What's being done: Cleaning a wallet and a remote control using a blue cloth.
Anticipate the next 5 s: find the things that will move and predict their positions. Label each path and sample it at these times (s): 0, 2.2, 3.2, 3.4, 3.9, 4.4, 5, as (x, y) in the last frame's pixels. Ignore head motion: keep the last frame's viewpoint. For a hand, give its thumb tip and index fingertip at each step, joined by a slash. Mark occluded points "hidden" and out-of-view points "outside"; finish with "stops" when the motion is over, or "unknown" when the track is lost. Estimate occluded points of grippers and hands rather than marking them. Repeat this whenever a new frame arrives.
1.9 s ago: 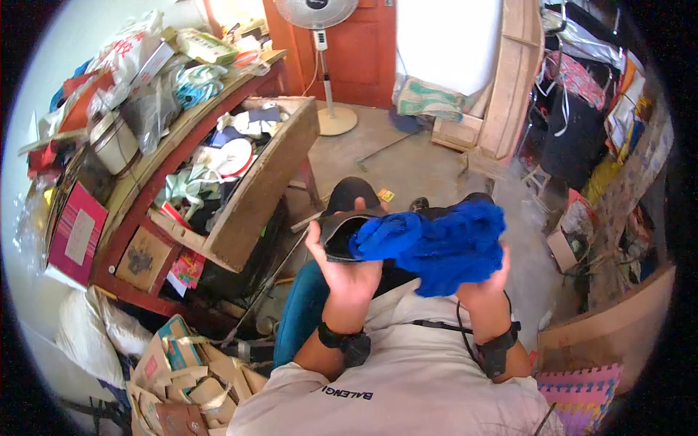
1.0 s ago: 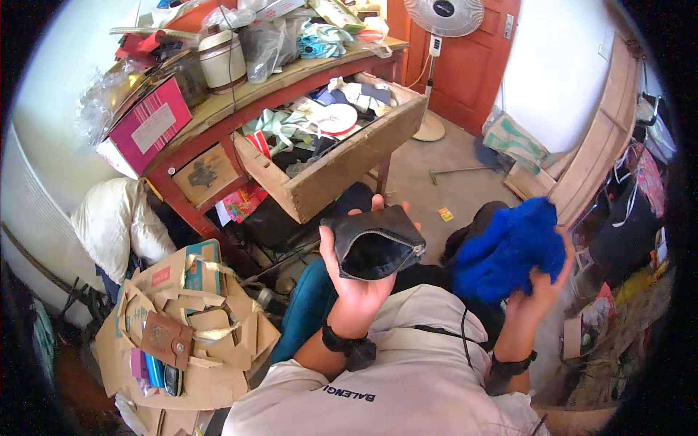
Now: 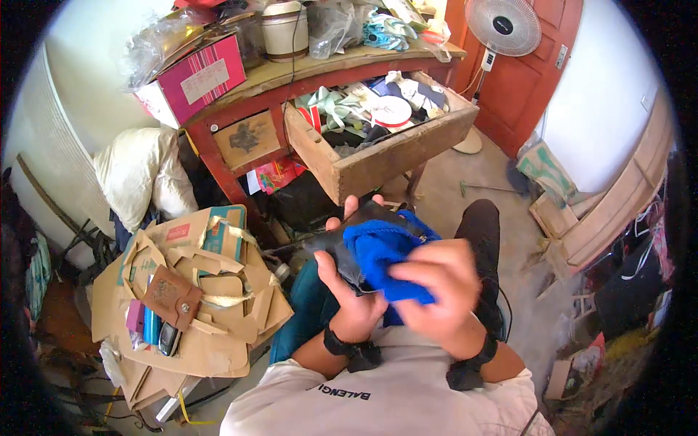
black leather wallet: (354, 238) (402, 225) (459, 265) (449, 257) (376, 231) (340, 231) (320, 237)
blue cloth: (388, 256) (426, 270) (432, 330) (437, 322) (443, 284) (414, 321) (398, 302)
left hand: (310, 252)/(338, 220) (380, 208)/(390, 196) (444, 313)/(443, 254) (449, 287)/(431, 237) (336, 227)/(351, 208) (273, 221)/(308, 210) (260, 232)/(299, 213)
right hand: (399, 293)/(403, 275) (437, 289)/(433, 252) (445, 342)/(438, 298) (450, 329)/(436, 286) (457, 274)/(470, 268) (403, 382)/(406, 383) (399, 277)/(414, 256)

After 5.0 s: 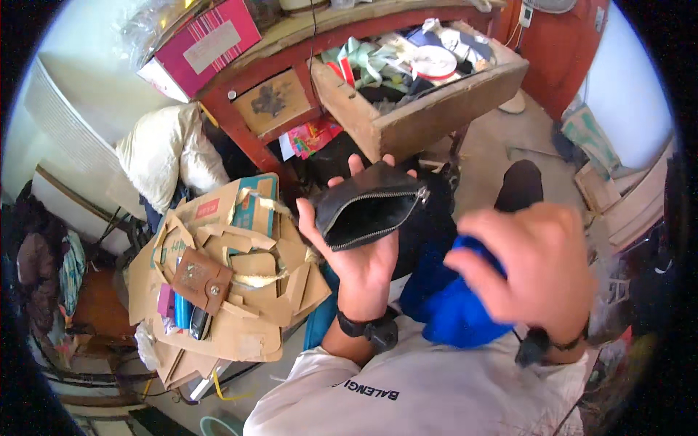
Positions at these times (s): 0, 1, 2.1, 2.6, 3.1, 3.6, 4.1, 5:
black leather wallet: (365, 207) (500, 211) (502, 253) (474, 252) (451, 205) (467, 176) (468, 189) (511, 197)
blue cloth: (456, 296) (519, 285) (514, 292) (510, 277) (514, 248) (472, 208) (541, 220) (570, 250)
left hand: (293, 202)/(339, 179) (426, 214)/(475, 146) (502, 228)/(498, 217) (452, 230)/(443, 217) (397, 189)/(404, 188) (407, 200)/(410, 199) (410, 190)/(415, 184) (461, 181)/(466, 184)
right hand: (459, 266)/(479, 240) (546, 228)/(547, 222) (532, 254)/(536, 237) (536, 247)/(538, 237) (580, 182)/(585, 166) (456, 240)/(440, 221) (599, 178)/(602, 164) (611, 228)/(616, 211)

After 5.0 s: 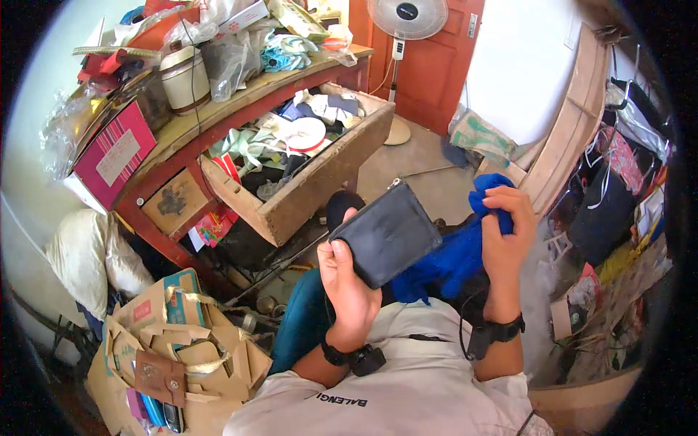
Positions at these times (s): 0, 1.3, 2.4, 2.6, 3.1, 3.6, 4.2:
black leather wallet: (386, 234) (305, 249) (308, 246) (343, 233) (343, 234) (343, 234) (294, 254)
blue cloth: (458, 251) (394, 341) (413, 331) (450, 333) (458, 324) (453, 338) (426, 348)
left hand: (338, 239)/(344, 239) (252, 275)/(258, 244) (263, 264)/(271, 237) (288, 247)/(299, 221) unknown
right hand: (492, 215)/(490, 201) (366, 424)/(381, 390) (438, 397)/(429, 389) (445, 394)/(449, 378) (456, 418)/(478, 395) outside/(481, 422) outside

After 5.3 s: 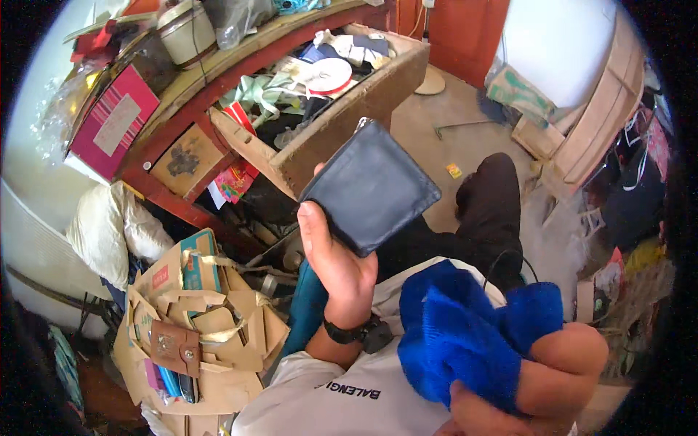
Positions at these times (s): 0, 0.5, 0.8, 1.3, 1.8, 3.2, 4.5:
black leather wallet: (369, 187) (396, 192) (395, 191) (370, 206) (350, 208) (423, 242) (447, 240)
blue cloth: (471, 332) (474, 322) (472, 325) (457, 334) (425, 300) (564, 142) (490, 228)
left hand: (304, 203)/(320, 172) (330, 197)/(349, 166) (330, 191)/(348, 164) (303, 213)/(325, 183) (298, 209)/(322, 186) (398, 231)/(434, 183) (463, 308)/(456, 205)
right hand: (441, 403)/(459, 400) (445, 412)/(460, 398) (462, 397)/(476, 380) (450, 408)/(449, 407) (399, 327)/(431, 285) unknown

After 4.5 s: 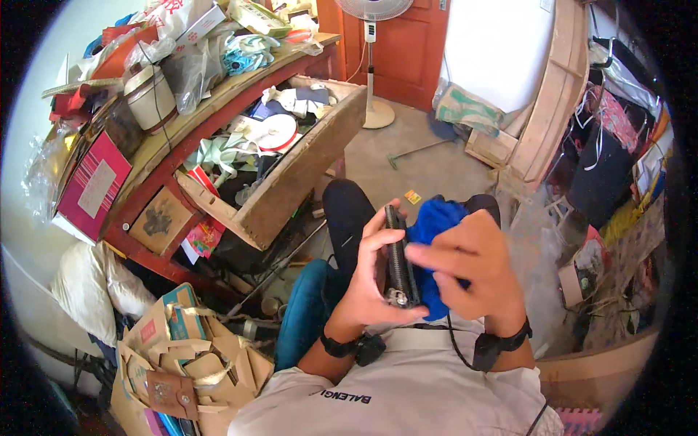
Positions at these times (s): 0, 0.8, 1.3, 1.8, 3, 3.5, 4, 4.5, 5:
black leather wallet: (398, 259) (395, 269) (414, 242) (412, 240) (392, 229) (423, 246) (432, 236) (405, 222) (378, 219)
blue cloth: (434, 242) (434, 250) (447, 252) (435, 275) (445, 297) (469, 313) (470, 297) (458, 274) (449, 245)
left hand: (427, 317)/(401, 228) (373, 292)/(396, 234) (412, 255)/(403, 217) (405, 246)/(410, 236) (328, 245)/(371, 201) (372, 293)/(420, 204) (416, 280)/(418, 202) (392, 237)/(400, 204) (377, 242)/(360, 212)
right hand: (450, 272)/(426, 252) (430, 280)/(429, 274) (434, 263)/(438, 252) (421, 265)/(427, 249) (441, 262)/(444, 258) (491, 261)/(493, 266) (502, 232)/(501, 242) (483, 227)/(475, 224) (476, 220)/(480, 214)

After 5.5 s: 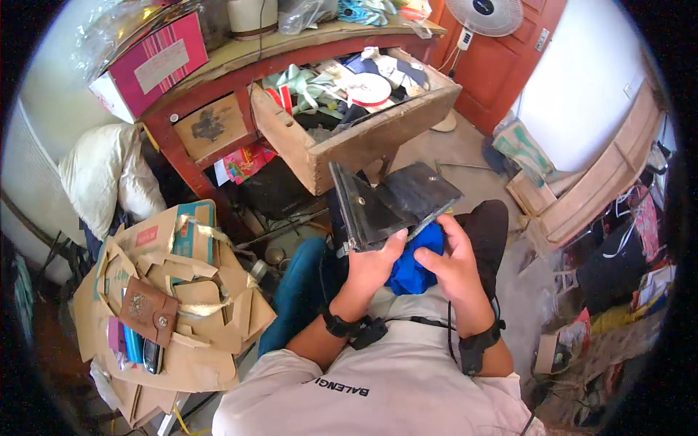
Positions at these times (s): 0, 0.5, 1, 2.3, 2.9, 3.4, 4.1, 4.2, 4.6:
black leather wallet: (389, 204) (370, 200) (388, 205) (389, 201) (405, 203) (416, 207) stops
blue cloth: (417, 262) (422, 247) (415, 266) (444, 244) (437, 264) (434, 267) (438, 270) (434, 273) (424, 279)
left hand: (400, 230)/(388, 209) (388, 231)/(373, 211) (404, 238)/(366, 206) (403, 239)/(357, 203) (413, 238)/(377, 202) (413, 239)/(384, 201) (412, 234)/(386, 198) (410, 236)/(380, 199) (413, 240)/(365, 189)
right hand: (418, 254)/(426, 212) (444, 221)/(438, 209) (409, 245)/(414, 216) (477, 206)/(452, 200) (432, 255)/(444, 236) (432, 264)/(427, 246) (445, 258)/(448, 244) (457, 255)/(441, 243) (427, 254)/(428, 234)

